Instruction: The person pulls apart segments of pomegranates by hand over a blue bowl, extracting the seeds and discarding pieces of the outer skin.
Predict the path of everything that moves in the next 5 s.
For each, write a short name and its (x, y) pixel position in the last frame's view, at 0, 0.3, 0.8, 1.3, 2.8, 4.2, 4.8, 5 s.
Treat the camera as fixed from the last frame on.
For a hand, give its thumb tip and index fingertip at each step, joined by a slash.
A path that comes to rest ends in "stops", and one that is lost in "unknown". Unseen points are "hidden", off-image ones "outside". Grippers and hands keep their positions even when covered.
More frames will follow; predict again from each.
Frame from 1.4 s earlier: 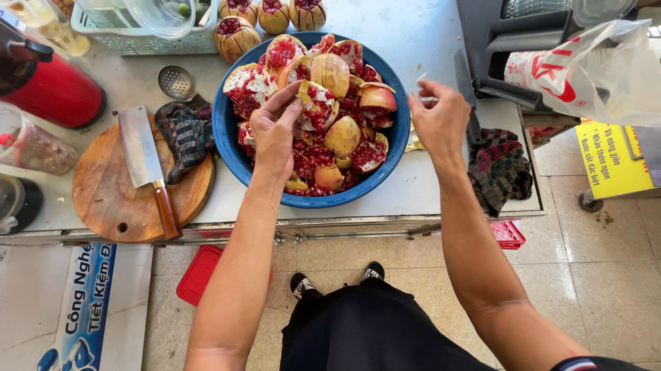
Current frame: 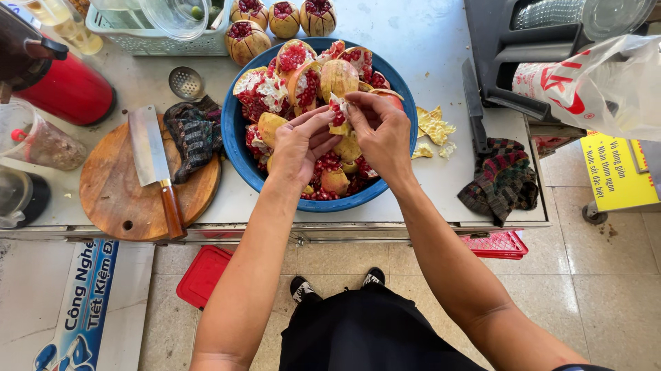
pomegranate segment with red seeds and yellow rind: (337, 113) (337, 112) (330, 104) (322, 107) (314, 113) (312, 104) (342, 102) (339, 98)
left hand: (327, 114)/(331, 107) (329, 112)/(333, 103) (320, 104)/(325, 97) (314, 107)/(315, 102) (313, 104)/(310, 95) (297, 84)/(301, 71) (334, 82)/(331, 69) (323, 93)/(327, 90)
right hand: (350, 105)/(349, 92) (338, 106)/(340, 99) (336, 101)/(329, 96) (331, 110)/(331, 91) (340, 108)/(336, 104) (430, 106)/(436, 102) (353, 98)/(349, 104) (357, 92)/(350, 99)

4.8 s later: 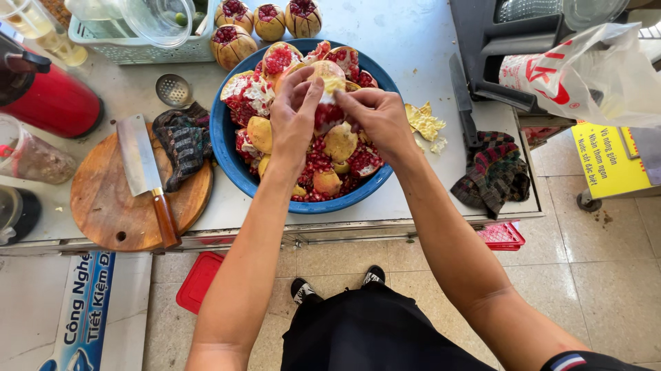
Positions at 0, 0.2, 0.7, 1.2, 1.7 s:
pomegranate segment with red seeds and yellow rind: (326, 101) (323, 97) (325, 105) (313, 107) (315, 114)
left hand: (317, 81)/(314, 69) (307, 92)/(312, 89) (311, 87)/(319, 91) (307, 103)/(314, 98) (309, 109)/(311, 112)
right hand: (337, 96)/(334, 102) (340, 90)/(334, 98) (337, 93)/(330, 103) (324, 91)/(324, 86) (329, 95)/(323, 98)

